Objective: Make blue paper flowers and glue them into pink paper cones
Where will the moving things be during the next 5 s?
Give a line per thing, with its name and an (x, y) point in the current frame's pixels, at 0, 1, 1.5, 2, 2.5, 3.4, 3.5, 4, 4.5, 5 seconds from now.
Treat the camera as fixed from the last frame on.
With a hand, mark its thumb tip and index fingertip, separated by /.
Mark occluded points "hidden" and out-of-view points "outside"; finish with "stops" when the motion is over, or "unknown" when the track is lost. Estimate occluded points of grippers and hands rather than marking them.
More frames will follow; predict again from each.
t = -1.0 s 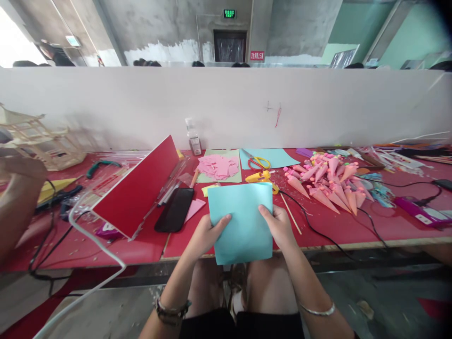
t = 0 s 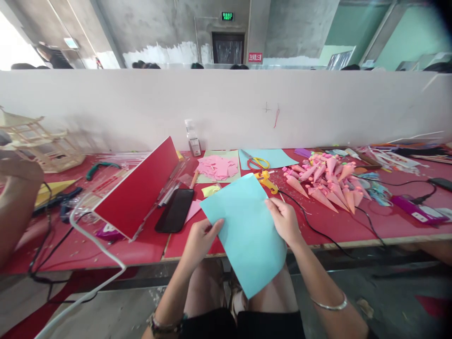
light blue paper sheet: (246, 232) (261, 249) (264, 252) (254, 253) (226, 249) (232, 246) (234, 244) (244, 233) (251, 244) (237, 239)
left hand: (222, 220)/(221, 220) (225, 215)/(222, 220) (239, 222)/(230, 228) (235, 219)/(222, 233) (213, 221)/(202, 236) (230, 214)/(227, 221) (223, 213)/(220, 220) (197, 205)/(198, 201) (235, 218)/(225, 229) (217, 215)/(208, 227)
right hand: (267, 201)/(271, 214) (249, 218)/(251, 227) (246, 219)/(245, 225) (248, 217)/(247, 223) (276, 201)/(274, 206) (241, 216)/(243, 222) (244, 215)/(247, 220) (259, 208)/(261, 214) (240, 217)/(238, 220) (263, 206)/(259, 210)

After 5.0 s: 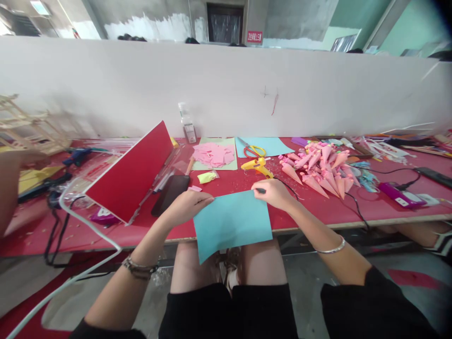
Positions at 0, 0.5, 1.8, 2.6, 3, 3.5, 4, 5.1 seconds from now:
light blue paper sheet: (232, 222) (228, 223) (241, 216) (233, 226) (226, 224) (225, 215) stops
left hand: (212, 200)/(203, 211) (213, 200)/(205, 211) (225, 196)/(216, 204) (217, 197)/(206, 210) (209, 198)/(201, 209) (208, 191)/(211, 181) (192, 203)/(193, 191) (209, 245)/(217, 220)
right hand: (257, 191)/(254, 195) (244, 194)/(243, 196) (246, 188)/(245, 193) (268, 191)/(267, 195) (268, 188)/(263, 191) (234, 242)/(229, 221) (242, 241)/(230, 222) (244, 240)/(230, 221)

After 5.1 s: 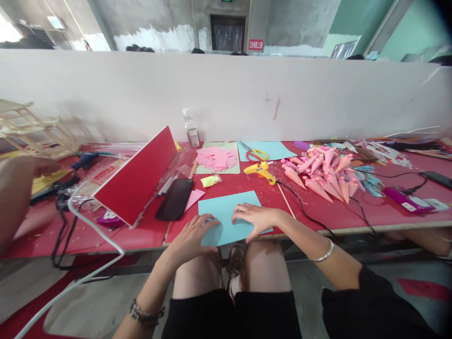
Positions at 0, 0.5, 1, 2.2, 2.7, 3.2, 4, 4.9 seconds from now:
light blue paper sheet: (228, 217) (226, 218) (221, 218) (209, 202) (206, 196) (208, 199) (205, 204) (203, 196)
left hand: (212, 249)/(220, 224) (212, 226)/(217, 228) (201, 192)/(198, 176) (222, 146)/(214, 158) (222, 151)/(214, 162) (222, 154)/(212, 164) (208, 160)/(203, 168) (193, 162)/(191, 167)
right hand: (248, 244)/(233, 225) (234, 231)/(235, 223) (254, 191)/(263, 202) unknown

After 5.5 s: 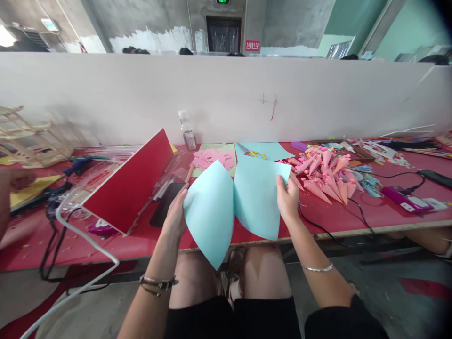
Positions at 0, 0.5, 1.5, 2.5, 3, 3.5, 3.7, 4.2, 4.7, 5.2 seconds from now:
light blue paper sheet: (210, 211) (208, 197) (197, 200) (203, 216) (215, 214) (218, 212) (221, 211) (230, 218) (236, 227) (237, 212)
light blue paper half sheet: (258, 195) (258, 195) (261, 199) (311, 166) (286, 158) (269, 151) stops
left hand: (188, 190)/(189, 185) (193, 194)/(195, 195) (177, 198)/(175, 212) (187, 207)/(187, 212) (198, 211)/(197, 216) (204, 211)/(201, 209) (205, 209)/(204, 203) (212, 210)/(214, 203) (200, 217)/(205, 204) (221, 227)/(216, 214)
right hand: (280, 178)/(275, 179) (276, 182)/(276, 172) (278, 193)/(285, 207) (330, 169)/(326, 178) unknown

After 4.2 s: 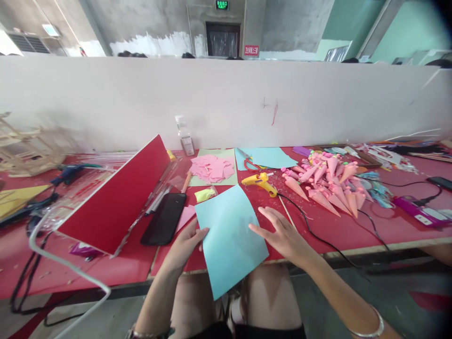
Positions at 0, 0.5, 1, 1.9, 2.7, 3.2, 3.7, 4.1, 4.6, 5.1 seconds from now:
light blue paper sheet: (230, 236) (237, 246) (238, 228) (235, 224) stops
left hand: (210, 228)/(213, 218) (197, 236)/(203, 219) (220, 246)/(215, 230) (248, 255)/(245, 231) (248, 258)/(246, 231) (249, 259)/(246, 231) (253, 269)/(250, 233) (254, 279)/(251, 234) (246, 281)/(247, 237) (210, 286)/(219, 250)
right hand: (272, 230)/(250, 227) (260, 247)/(250, 240) (257, 229)/(259, 240) (253, 219)/(258, 223) (257, 217)/(260, 213) stops

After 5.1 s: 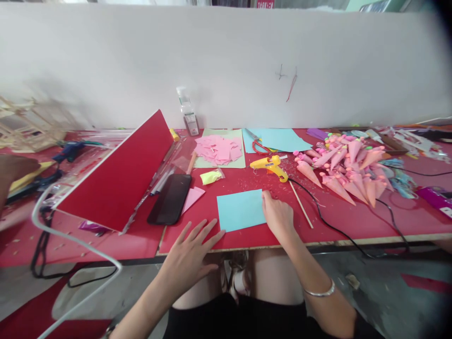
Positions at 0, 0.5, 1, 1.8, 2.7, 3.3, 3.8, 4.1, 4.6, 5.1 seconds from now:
light blue paper sheet: (242, 210) (246, 207) (245, 209) (242, 202) (239, 213) (240, 232) (248, 223) (245, 226) (240, 219) (246, 225)
left hand: (217, 264)/(226, 232) (211, 258)/(224, 233) (211, 258)/(224, 233) (231, 215)/(240, 207) (225, 208)/(219, 213) (233, 205)/(227, 210) (227, 211)/(225, 209) (241, 212)/(230, 213) (224, 208)/(218, 209) (239, 208)/(233, 211)
right hand: (267, 201)/(266, 197) (235, 245)/(228, 232) (277, 233)/(271, 223) (253, 215)/(250, 213) (275, 192)/(266, 189) (255, 210)/(255, 216) (269, 203)/(265, 209) (251, 210)/(245, 211) (278, 189)/(274, 195) (249, 209)/(248, 208)

